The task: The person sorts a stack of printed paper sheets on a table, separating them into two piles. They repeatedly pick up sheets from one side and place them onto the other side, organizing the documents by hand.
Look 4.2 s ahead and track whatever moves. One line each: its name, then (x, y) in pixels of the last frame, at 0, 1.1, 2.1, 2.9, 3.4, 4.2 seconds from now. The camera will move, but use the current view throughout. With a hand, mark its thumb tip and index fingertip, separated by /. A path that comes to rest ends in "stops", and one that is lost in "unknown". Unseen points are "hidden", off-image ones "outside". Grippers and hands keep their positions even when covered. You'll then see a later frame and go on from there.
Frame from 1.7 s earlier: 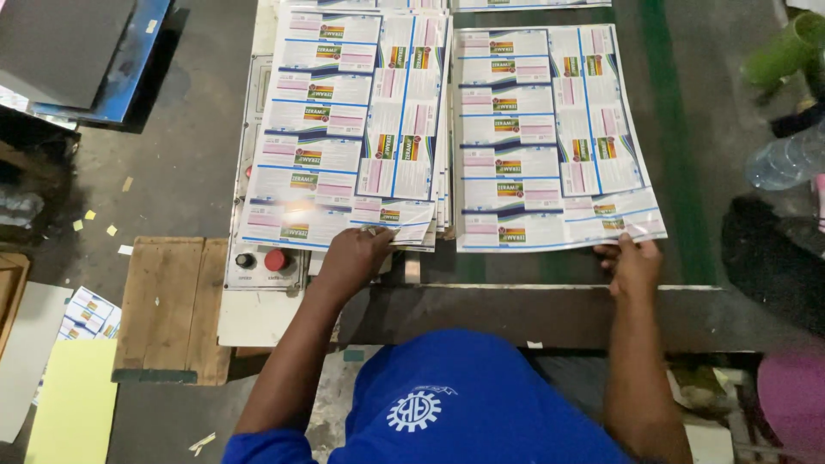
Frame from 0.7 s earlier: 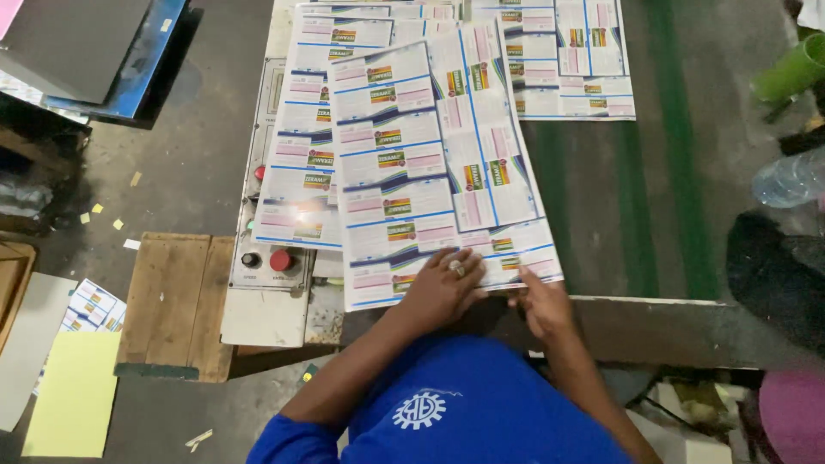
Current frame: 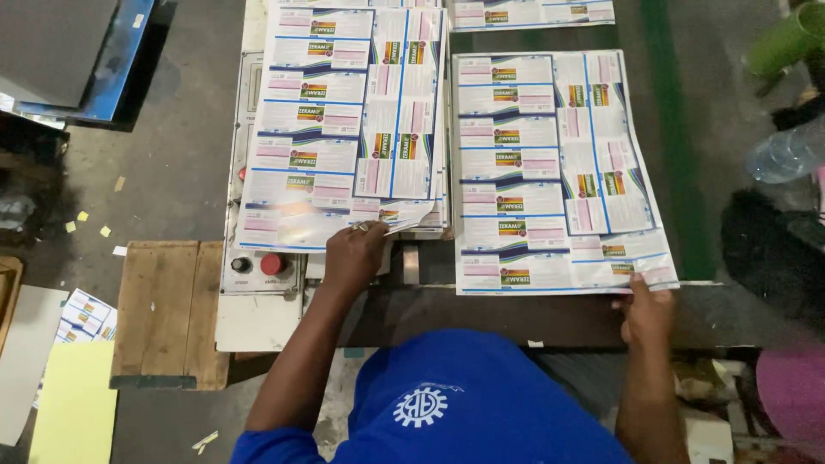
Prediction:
printed label sheet: (557, 170) (531, 28) (531, 28) hidden hidden hidden
printed label sheet: (348, 126) (437, 174) (548, 137) (540, 46) stops
printed label sheet: hidden (303, 113) (341, 117) (427, 175) (569, 189) (546, 121)
printed label sheet: hidden hidden hidden (305, 134) (305, 134) (350, 135)
left hand: (383, 236)/(386, 230) (483, 285)/(479, 251) (375, 223)/(368, 227) (493, 300)/(493, 276) (400, 238)/(389, 201) (373, 231)/(374, 225)
right hand: (636, 275)/(635, 270) (538, 265)/(531, 256) (617, 225)/(614, 225) (514, 270)/(506, 261) (642, 295)/(644, 287) (601, 212)/(598, 207)

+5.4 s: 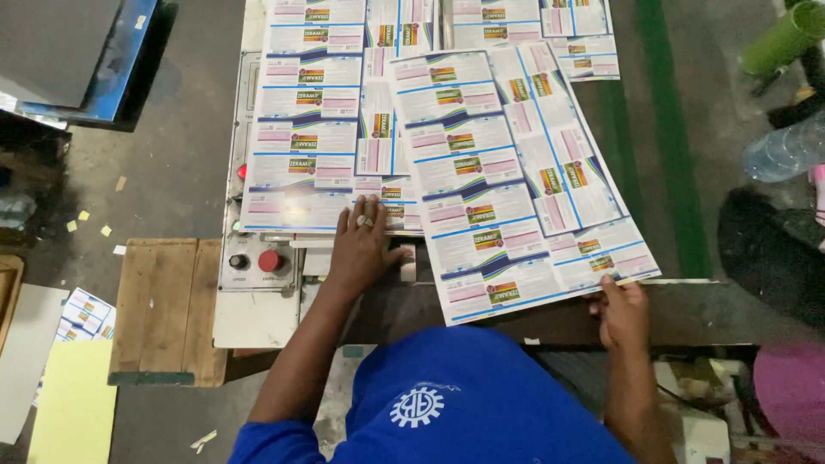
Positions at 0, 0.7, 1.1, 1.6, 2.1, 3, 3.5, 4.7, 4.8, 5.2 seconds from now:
printed label sheet: (513, 178) (541, 187) (549, 147) (526, 26) outside outside hidden hidden hidden hidden
printed label sheet: (338, 110) (347, 112) (339, 110) (325, 91) (316, 52) (560, 52) outside outside outside hidden
printed label sheet: hidden hidden hidden hidden hidden (351, 96) (357, 98) (568, 137) (560, 122) (557, 59)
left hand: (405, 247)/(381, 204) (369, 226)/(370, 226) (365, 232)/(369, 228) (363, 236)/(365, 229) (369, 201)/(372, 185) (390, 223)/(385, 203) (377, 208)/(381, 196) (392, 220)/(392, 215) (391, 222)/(389, 221) (372, 225)/(378, 217)
right hand: (607, 276)/(604, 271) (619, 293)/(616, 289) (630, 246)/(627, 246) (592, 107)/(587, 102) (520, 158)/(516, 149) (626, 196)/(624, 191) (594, 136)/(595, 128) (643, 241)/(644, 234) (631, 224)/(629, 219) (617, 160)/(612, 156)

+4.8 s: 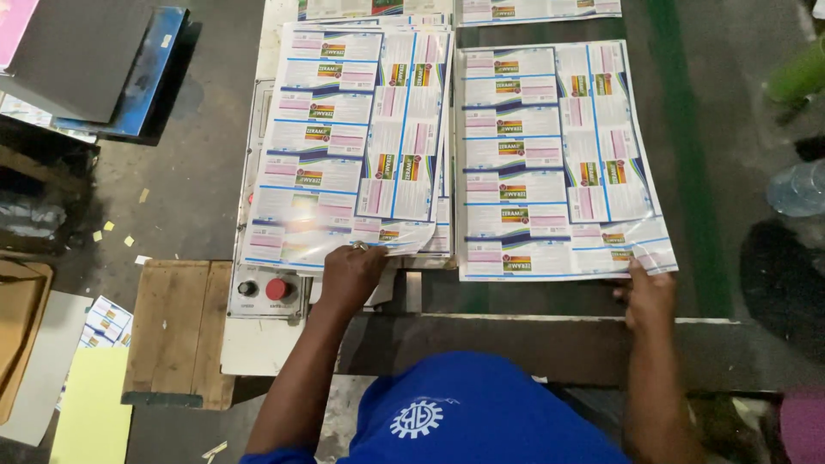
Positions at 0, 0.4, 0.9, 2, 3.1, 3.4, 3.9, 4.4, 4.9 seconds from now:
printed label sheet: (557, 160) (554, 98) (549, 48) (549, 48) hidden hidden hidden hidden hidden
printed label sheet: (351, 144) (350, 150) (422, 189) (557, 145) (538, 56) (538, 56) (538, 56) hidden hidden
printed label sheet: hidden hidden (297, 152) (347, 160) (533, 204) (561, 211) (555, 177) (529, 101) (529, 101)
printed label sheet: hidden hidden hidden hidden (346, 153) (347, 149) (352, 155) (338, 156) (433, 183)
left hand: (383, 258)/(381, 256) (365, 261)/(371, 252) (485, 307)/(492, 285) (383, 284)/(378, 275) (409, 290)/(404, 253) (373, 262)/(378, 251) (370, 269)/(374, 266) (339, 248)/(342, 239) (487, 306)/(485, 278)
right hand: (634, 261)/(632, 256) (619, 196)/(615, 190) (499, 297)/(488, 283) (622, 234)/(617, 230) (632, 298)/(629, 291) (659, 312)/(656, 305) (629, 256)/(626, 251) (609, 217)/(614, 207) (515, 282)/(503, 281)

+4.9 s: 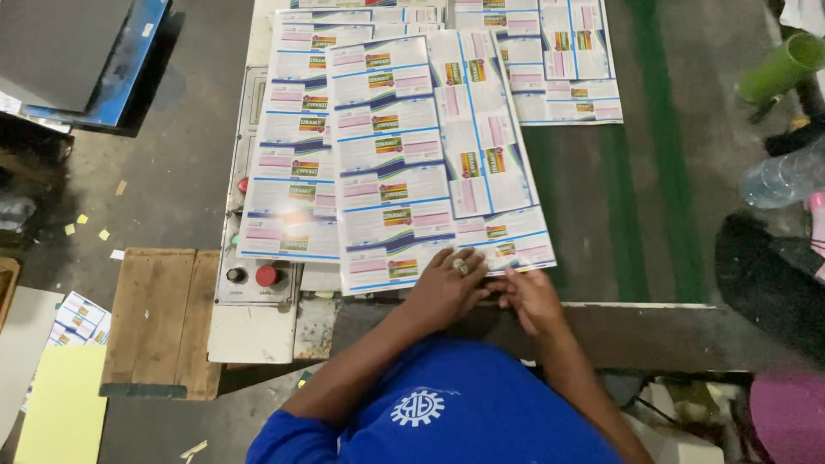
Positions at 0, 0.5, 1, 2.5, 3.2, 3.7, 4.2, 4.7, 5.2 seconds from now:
printed label sheet: (436, 161) (571, 181) (552, 133) (523, 21) (523, 21) hidden hidden hidden hidden
printed label sheet: (303, 139) (303, 139) (351, 139) (559, 206) (535, 32) stops
printed label sheet: hidden hidden hidden (349, 142) (349, 151) (402, 228) (573, 218) (560, 174) (537, 106)
printed label sheet: hidden hidden hidden hidden hidden (295, 133) (295, 133) (360, 126) (384, 179)
left hand: (482, 290)/(481, 263) (375, 253)/(378, 232) (374, 265)/(371, 257) (361, 249)/(366, 242) (370, 260)/(371, 248) (465, 295)/(466, 274) (371, 238)/(374, 223) (366, 228)/(366, 229) (415, 294)/(418, 279)
right hand: (508, 270)/(497, 269) (644, 299)/(641, 290) (609, 234)/(604, 231) (646, 305)/(645, 301) (596, 238)/(604, 226) (514, 277)/(509, 272) (642, 309)/(642, 302) (600, 263)/(597, 258) (534, 277)/(530, 262)

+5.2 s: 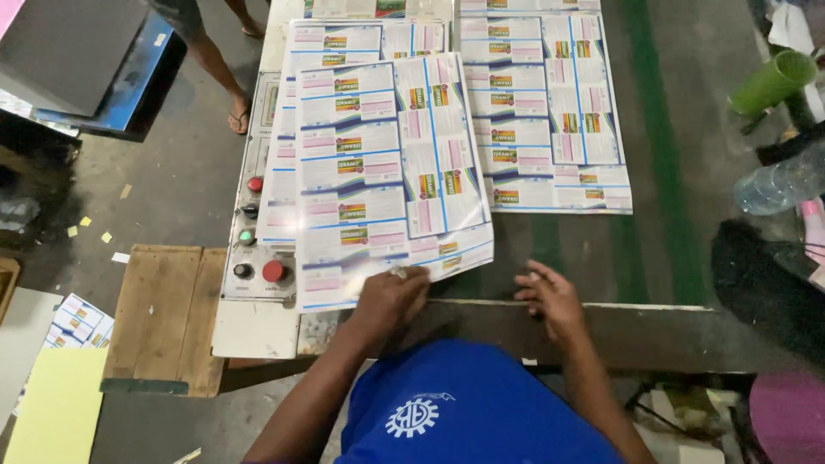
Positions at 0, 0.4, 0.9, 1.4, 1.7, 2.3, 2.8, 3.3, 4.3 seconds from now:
printed label sheet: (389, 178) (440, 193) (571, 213) (559, 179) (550, 60) (550, 60) (550, 60) (550, 60) hidden
printed label sheet: (286, 129) (286, 129) (286, 129) (382, 140) (376, 140) (478, 163) (572, 198) (564, 176) (533, 92)
printed label sheet: hidden hidden hidden hidden hidden (338, 151) (338, 151) (379, 144) (478, 189)
left hand: (418, 292)/(421, 277) (449, 279)/(448, 269) (378, 240)/(374, 216) (370, 227)/(374, 223) (367, 231)/(365, 231) (479, 282)/(476, 269) (429, 266)/(411, 218) (375, 243)/(374, 238) (420, 253)/(417, 228)
right hand: (533, 277)/(529, 263) (534, 283)/(525, 277) (638, 324)/(634, 318) (617, 270)/(613, 265) (614, 264)/(621, 251) (498, 284)/(489, 275) (619, 302)/(621, 292) (600, 271)/(600, 266) (575, 281)/(577, 272)

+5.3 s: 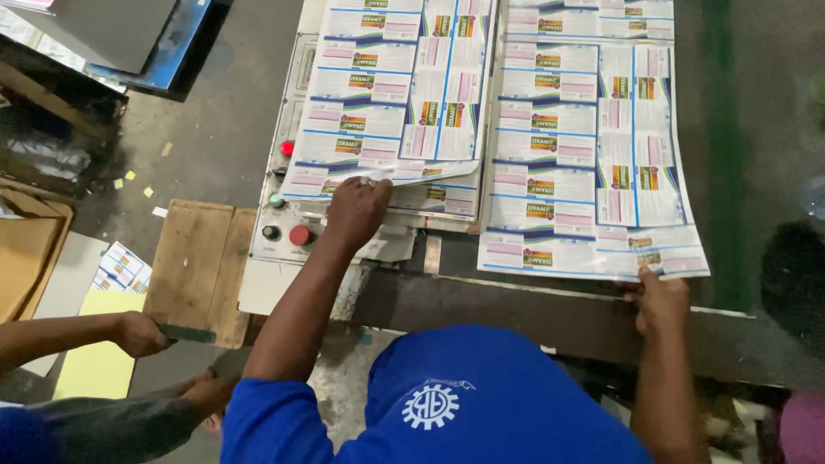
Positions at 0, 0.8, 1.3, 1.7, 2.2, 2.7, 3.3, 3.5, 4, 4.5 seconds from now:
printed label sheet: (593, 157) hidden hidden outside outside hidden hidden hidden hidden hidden
printed label sheet: (389, 90) (398, 157) (546, 161) (570, 170) (578, 131) (565, 71) (565, 71) (565, 71) (565, 71) hidden
printed label sheet: hidden (308, 95) (308, 95) (351, 84) (381, 88) (409, 152) (571, 175) (601, 184) (584, 167) (572, 101)
printed label sheet: hidden hidden hidden hidden hidden (296, 127) (296, 127) (389, 97) (393, 116) (397, 117)
left hand: (386, 193)/(387, 189) (477, 243)/(483, 226) (424, 191)/(420, 166) (354, 188)/(358, 182) (366, 202)/(369, 194) (437, 274)/(449, 253) (407, 236)/(406, 201) (377, 211)/(382, 195) (380, 228)/(376, 221) (402, 233)/(417, 217)

